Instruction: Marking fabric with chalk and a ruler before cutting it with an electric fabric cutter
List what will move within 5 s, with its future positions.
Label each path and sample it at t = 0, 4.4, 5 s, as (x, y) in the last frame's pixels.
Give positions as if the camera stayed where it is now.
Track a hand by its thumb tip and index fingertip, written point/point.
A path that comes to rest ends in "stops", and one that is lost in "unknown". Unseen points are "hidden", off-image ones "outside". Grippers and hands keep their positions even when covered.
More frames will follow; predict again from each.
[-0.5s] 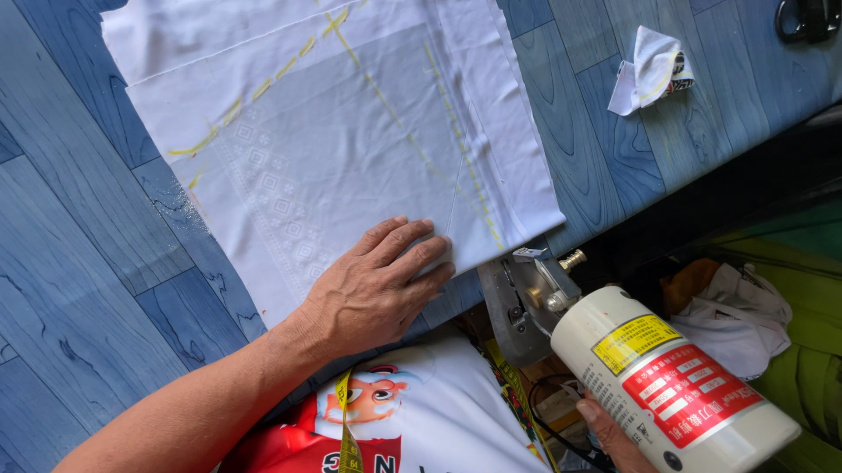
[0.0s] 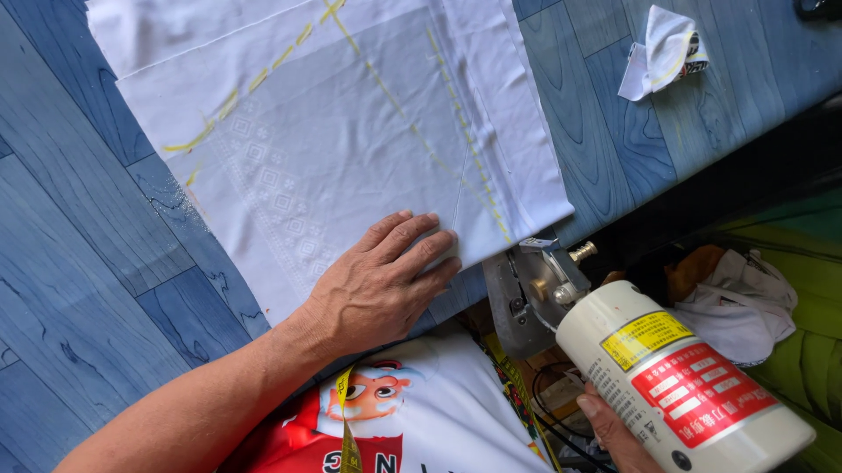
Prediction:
electric rotary fabric cutter: (639, 355) (618, 210) (563, 168)
left hand: (439, 283)/(456, 268) (438, 261)/(443, 261) (429, 263)/(438, 266)
right hand: (581, 402)/(590, 383) (589, 315)/(563, 284) (519, 254)/(538, 264)

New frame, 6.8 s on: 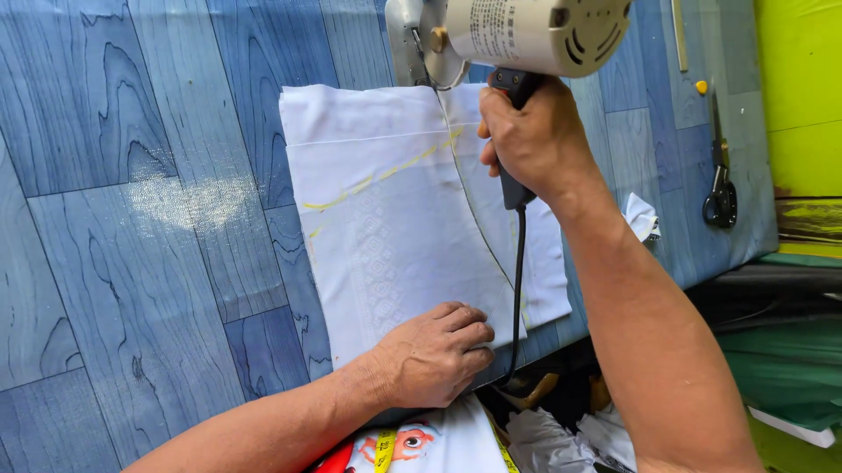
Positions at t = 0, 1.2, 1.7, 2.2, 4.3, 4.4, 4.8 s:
electric rotary fabric cutter: (493, 37) outside (441, 28) stops
white fabric offcut: (516, 230) (516, 230) (507, 168) (679, 254) hidden hidden hidden
black-and-white patterned fabric scrap with red line: (641, 218) (641, 218) (641, 218) (641, 218) (641, 218) (632, 234) (647, 236)
left hand: (478, 365)/(483, 359) (498, 376)/(504, 366) unknown
right hand: (488, 95)/(486, 113) (534, 12)/outside (466, 187)/(512, 135) (677, 237)/(676, 205) (577, 308)/(581, 293) (618, 316)/(615, 309) (731, 368)/(716, 358)

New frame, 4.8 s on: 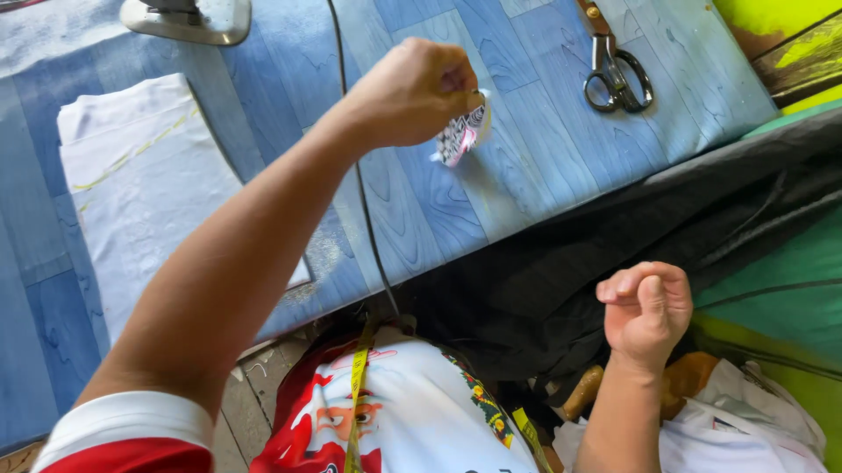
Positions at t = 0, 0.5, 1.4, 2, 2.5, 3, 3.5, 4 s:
black-and-white patterned fabric scrap with red line: (462, 131) (298, 306) (280, 224) (286, 227) (271, 226) (268, 233) (262, 228) (275, 243)
left hand: (474, 101)/(470, 104) (257, 264)/(269, 272) (216, 179)/(230, 167) (219, 179)/(220, 160) (199, 172)/(198, 156) (174, 183)/(169, 181) (200, 172)/(205, 156) (278, 214)/(272, 208)
right hand: (651, 282)/(640, 275) (258, 328)/(281, 250) (295, 288)/(297, 275) (306, 255)/(327, 247) (279, 287)/(278, 283) (259, 293)/(260, 296) (262, 292)/(273, 272) (275, 297)/(294, 271)

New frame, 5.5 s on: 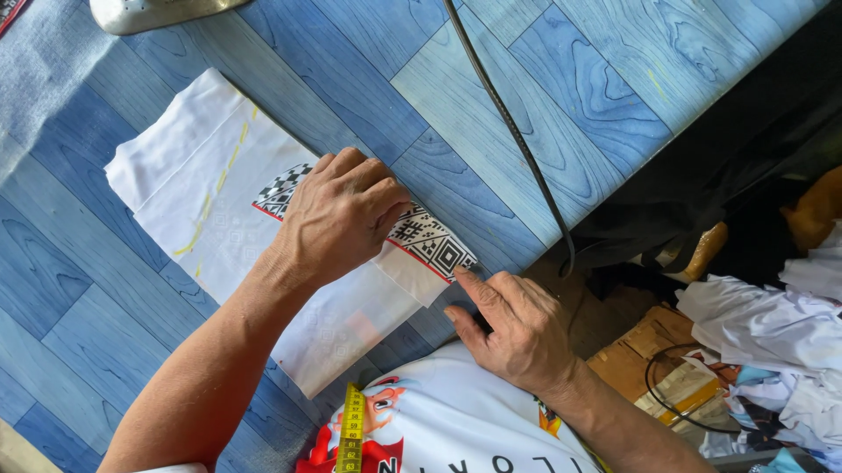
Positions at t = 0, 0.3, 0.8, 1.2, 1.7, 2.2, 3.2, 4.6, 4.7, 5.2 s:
black-and-white patterned fabric scrap with red line: (399, 236) (399, 233) (400, 234) (398, 234) (397, 235) (386, 234) (370, 224) (368, 219) stops
left hand: (403, 189)/(397, 207) (404, 190)/(396, 209) (406, 200)/(398, 203) (397, 204)/(387, 208) (389, 196)/(381, 210) (364, 203)/(355, 185) (298, 207)/(293, 204) (297, 187)/(306, 183) (294, 197)/(311, 188) (306, 178)/(311, 175)
right hand: (449, 308)/(458, 269) (449, 311)/(458, 263) (433, 288)/(429, 223) (429, 283)/(429, 222) (430, 275)/(436, 223) (405, 260)/(406, 208) stops

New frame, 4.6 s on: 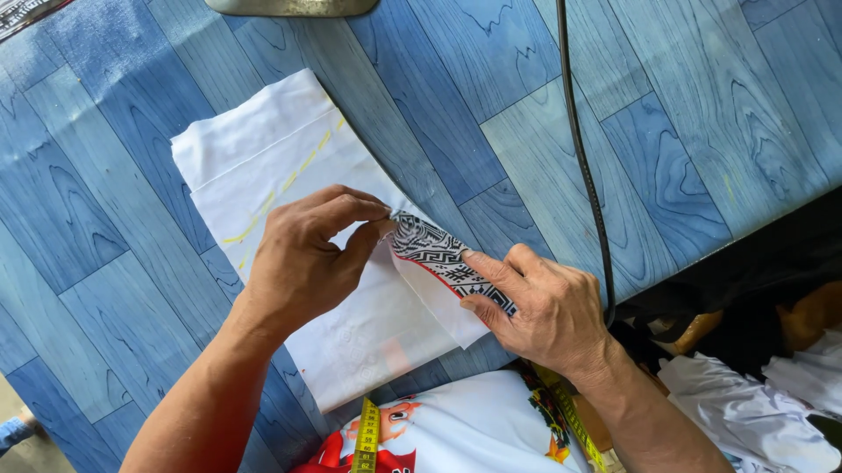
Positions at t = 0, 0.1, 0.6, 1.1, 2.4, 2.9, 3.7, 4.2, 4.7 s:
black-and-white patterned fabric scrap with red line: (438, 265) (438, 265) (442, 263) (446, 263) (427, 262) (418, 254) (403, 248) (400, 244) (398, 243)
left hand: (379, 221)/(388, 218) (370, 228)/(388, 222) (390, 215)/(395, 212) (380, 215)/(399, 207) (375, 214)/(371, 220) (375, 195)/(368, 209) (353, 181)/(359, 179) (369, 162)/(367, 152) (357, 172)/(353, 154)
right hand: (462, 304)/(469, 254) (462, 305)/(469, 255) (462, 305)/(468, 255) (464, 305)/(468, 255) (453, 287)/(448, 235) (420, 274)/(421, 222) (411, 290)/(428, 236) (371, 256)/(365, 202) (362, 221)/(367, 177)

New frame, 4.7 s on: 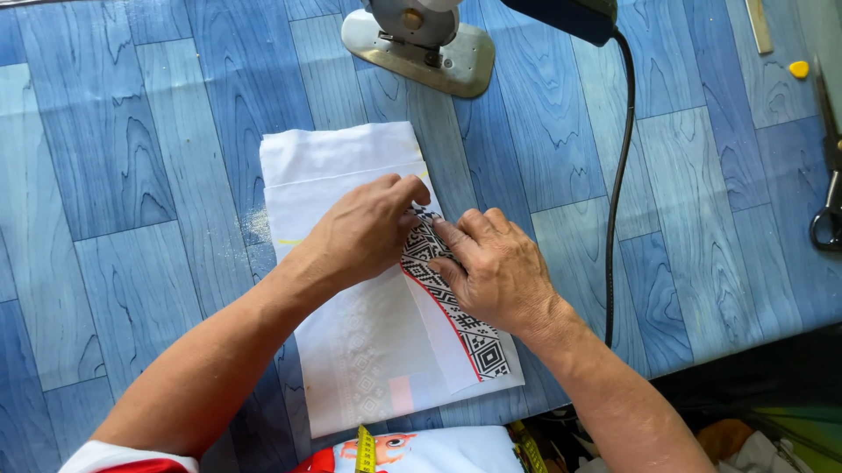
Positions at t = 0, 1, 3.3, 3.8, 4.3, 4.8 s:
electric rotary fabric cutter: (421, 26) (421, 26) (421, 26) (421, 26) (421, 26) outside
black-and-white patterned fabric scrap with red line: (441, 289) (434, 260) hidden hidden hidden hidden
left hand: (418, 216)/(420, 200) (425, 193)/(414, 161) unknown
right hand: (426, 262)/(436, 225) (406, 277)/(432, 225) (704, 363)/(699, 346) (756, 371)/(743, 378) outside (526, 49)/outside

